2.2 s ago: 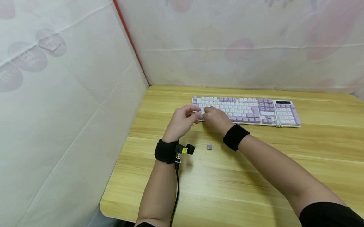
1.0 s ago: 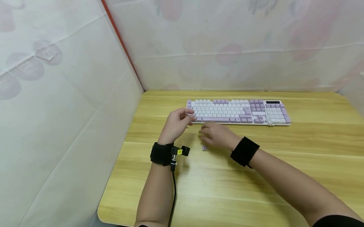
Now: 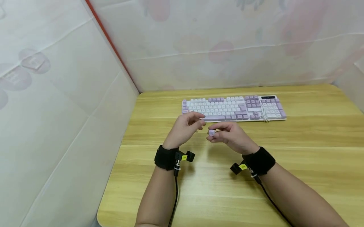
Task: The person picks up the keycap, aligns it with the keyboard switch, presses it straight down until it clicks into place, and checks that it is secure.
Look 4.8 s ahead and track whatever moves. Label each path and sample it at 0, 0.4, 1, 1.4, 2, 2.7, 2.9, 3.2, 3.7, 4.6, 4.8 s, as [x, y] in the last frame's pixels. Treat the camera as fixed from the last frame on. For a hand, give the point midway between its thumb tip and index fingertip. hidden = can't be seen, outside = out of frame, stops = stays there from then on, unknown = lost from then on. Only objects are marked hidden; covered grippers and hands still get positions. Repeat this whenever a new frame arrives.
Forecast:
small purple keycap: [212, 132] [217, 132] [219, 131] [219, 132] [218, 133] [219, 135] [218, 135] [221, 133] [218, 133] [222, 141] [231, 135]
left hand: [208, 120] [223, 128] [225, 132] [226, 134] [225, 136] [225, 140] [224, 140] [227, 136] [225, 136] [227, 144] [223, 139]
right hand: [214, 133] [220, 131] [224, 130] [224, 131] [223, 131] [222, 131] [222, 132] [225, 130] [223, 133] [225, 144] [236, 135]

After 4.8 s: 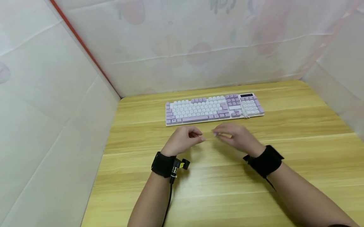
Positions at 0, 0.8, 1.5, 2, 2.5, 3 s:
small purple keycap: [215, 134] [240, 113] stops
left hand: [207, 139] [190, 120] [189, 120] unknown
right hand: [220, 134] [244, 114] [246, 115] [247, 116] [247, 116] [249, 111]

